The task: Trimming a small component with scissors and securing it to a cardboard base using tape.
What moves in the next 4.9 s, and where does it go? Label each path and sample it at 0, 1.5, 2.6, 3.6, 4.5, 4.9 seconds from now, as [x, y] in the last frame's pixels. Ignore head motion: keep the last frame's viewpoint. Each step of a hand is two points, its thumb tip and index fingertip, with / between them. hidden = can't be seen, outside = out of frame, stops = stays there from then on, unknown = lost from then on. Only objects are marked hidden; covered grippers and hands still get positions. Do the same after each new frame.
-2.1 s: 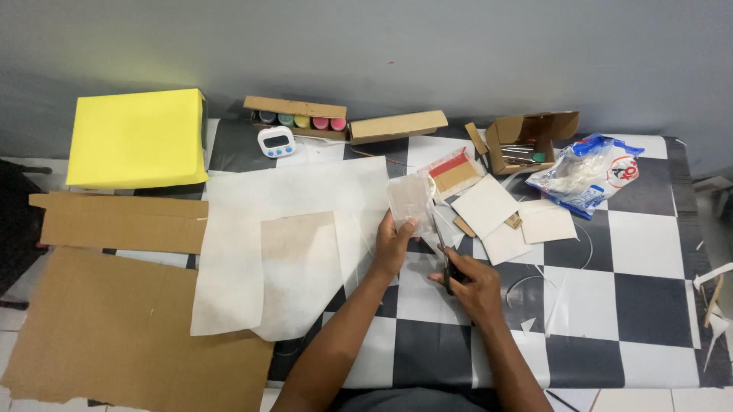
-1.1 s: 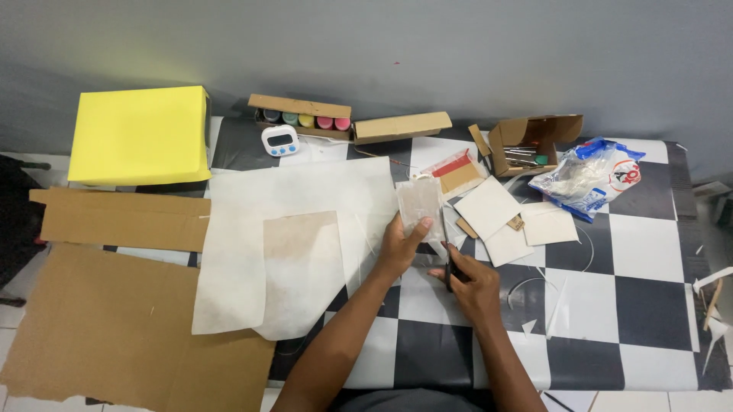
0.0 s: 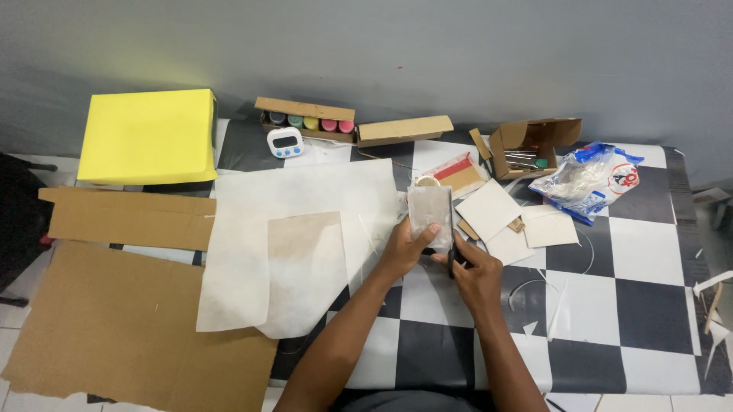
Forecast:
small paper-covered cardboard rectangle: [431, 217] [436, 213] [434, 213] [433, 209] [411, 198] [411, 198]
black-handled scissors: [451, 243] [475, 213] [482, 208] [474, 211] [440, 243] [435, 241]
left hand: [444, 220]/[437, 226] [436, 210]/[431, 213] [454, 232]/[447, 210] [449, 215]/[439, 233] [426, 206]/[424, 197] [427, 205]/[423, 198]
right hand: [434, 256]/[451, 228] [447, 224]/[460, 211] [454, 222]/[466, 210] [446, 225]/[458, 211] [420, 260]/[433, 227] [414, 256]/[432, 222]

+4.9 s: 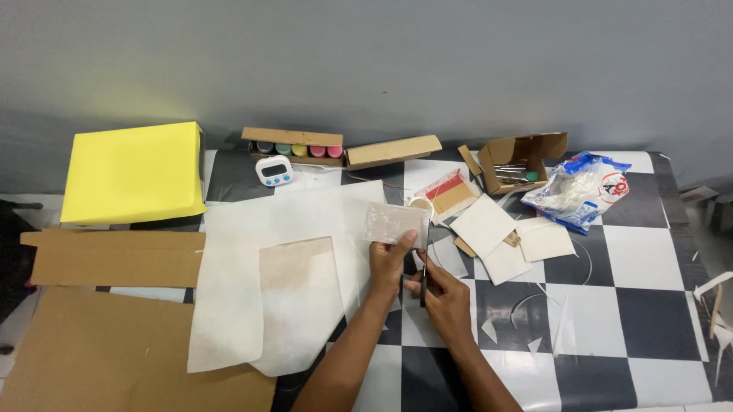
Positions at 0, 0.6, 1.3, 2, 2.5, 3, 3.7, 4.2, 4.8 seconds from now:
small paper-covered cardboard rectangle: [397, 225] [399, 228] [412, 234] [398, 226] [400, 235] [390, 240] [434, 271] [390, 245] [389, 246]
black-handled scissors: [425, 268] [431, 271] [458, 267] [467, 277] [462, 280] [468, 282] [501, 286] [494, 296] [494, 296]
left hand: [414, 232]/[410, 224] [415, 235]/[411, 225] [430, 241]/[426, 241] [414, 230]/[409, 228] [408, 246]/[399, 232] [388, 233]/[404, 226] [437, 264]/[430, 274] [383, 234]/[386, 224] [383, 236]/[374, 215]
right hand: [405, 284]/[420, 248] [404, 281]/[422, 251] [423, 270]/[443, 244] [442, 280]/[457, 266] [442, 286]/[459, 269] [445, 289]/[463, 273] [480, 302]/[490, 296] [454, 270]/[463, 270] [462, 272]/[467, 265]

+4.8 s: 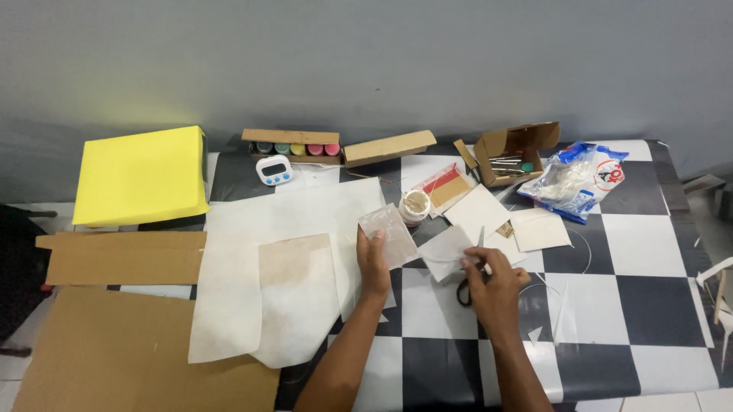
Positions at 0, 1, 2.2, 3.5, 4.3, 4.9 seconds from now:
small paper-covered cardboard rectangle: [388, 237] [472, 279] [434, 275] [388, 310] [395, 301] [447, 274]
large white translucent paper sheet: [290, 259] [290, 259] [303, 263] [301, 270] stops
small white translucent paper offcut: [446, 252] [488, 233] stops
left hand: [382, 226]/[373, 208] [370, 237]/[376, 238] [310, 282]/[314, 268] [371, 285]/[383, 279] [374, 280]/[402, 279] [381, 308]/[375, 271]
right hand: [461, 261]/[467, 253] [475, 287]/[482, 280] [445, 280]/[434, 263] [395, 313]/[386, 292] [392, 317]/[386, 298] [448, 288]/[441, 276]

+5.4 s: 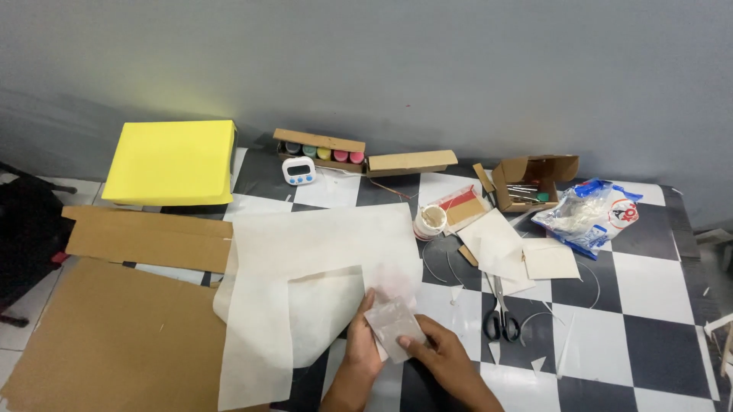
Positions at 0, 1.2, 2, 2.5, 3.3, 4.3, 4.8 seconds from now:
small paper-covered cardboard rectangle: [395, 330] [473, 262] [479, 266] [466, 263] [446, 318] [415, 292] [413, 295]
large white translucent paper sheet: [315, 269] [331, 280] [348, 256] [332, 257] [321, 263] stops
left hand: [370, 290]/[388, 291] [305, 300]/[258, 290] [336, 235]/[326, 224] [308, 253]/[295, 238] [403, 280]/[409, 272] stops
right hand: [401, 337]/[394, 330] [471, 271]/[465, 260] [478, 274]/[472, 265] [465, 273]/[460, 263] [452, 321]/[444, 310] [419, 297]/[432, 279] [430, 296]/[440, 278]

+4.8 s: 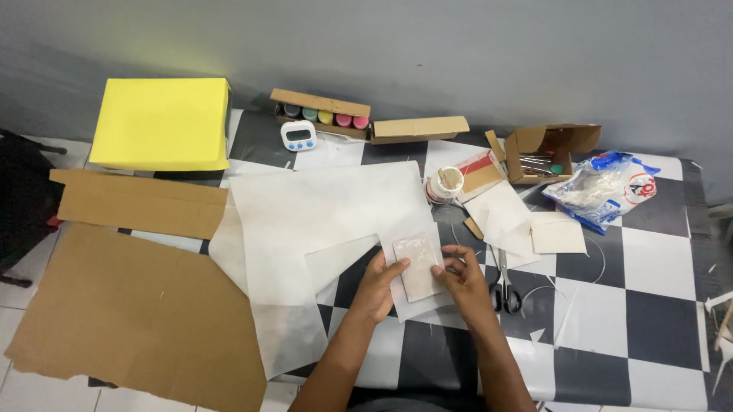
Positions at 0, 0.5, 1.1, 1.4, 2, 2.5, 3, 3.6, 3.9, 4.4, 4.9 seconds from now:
small paper-covered cardboard rectangle: [418, 268] [415, 270] [416, 272] [416, 273] [416, 276] [414, 277] [409, 290] [409, 301] stops
black-handled scissors: [504, 276] [504, 276] [504, 276] [504, 276] [504, 276] [504, 276] [500, 280] [479, 291] [460, 302] [470, 294] [483, 267]
left hand: [410, 259]/[410, 243] [415, 259]/[412, 246] [414, 262]/[411, 249] [413, 264]/[410, 251] [411, 267]/[409, 250] [413, 263]/[406, 246] [405, 275]/[404, 260] [405, 285]/[405, 269] [401, 284]/[402, 269] stops
right hand: [436, 269]/[446, 251] [433, 275]/[440, 251] [432, 277]/[437, 251] [432, 278]/[437, 250] [431, 281]/[435, 251] [441, 277]/[445, 251] [496, 297]/[507, 289] [533, 297]/[512, 271] [483, 321]/[491, 308] [479, 328]/[470, 302] [503, 283]/[482, 273]

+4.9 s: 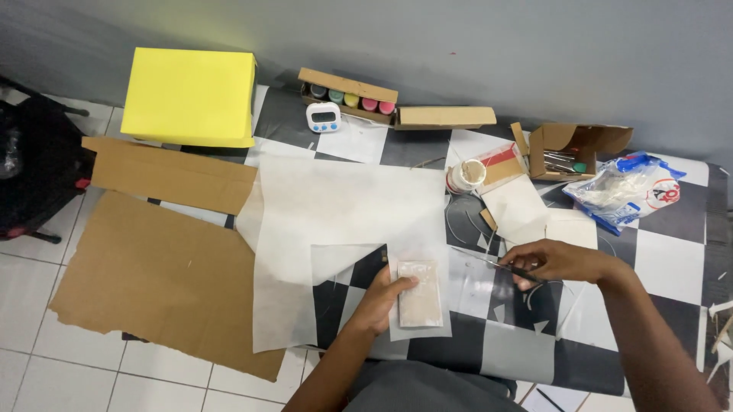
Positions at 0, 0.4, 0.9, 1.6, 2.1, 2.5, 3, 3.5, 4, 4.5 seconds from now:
black-handled scissors: [499, 264] [482, 254] [477, 254] [478, 254] [480, 253] [471, 253] [457, 255] [453, 252] [443, 252] [437, 247]
right hand: [517, 282]/[497, 269] [501, 270]/[482, 255] [494, 266]/[477, 254] [494, 267]/[476, 254] [498, 268]/[479, 254] [488, 266]/[470, 253] [476, 268]/[458, 255] [473, 265]/[455, 252] [463, 266]/[452, 253] [459, 266]/[442, 248]

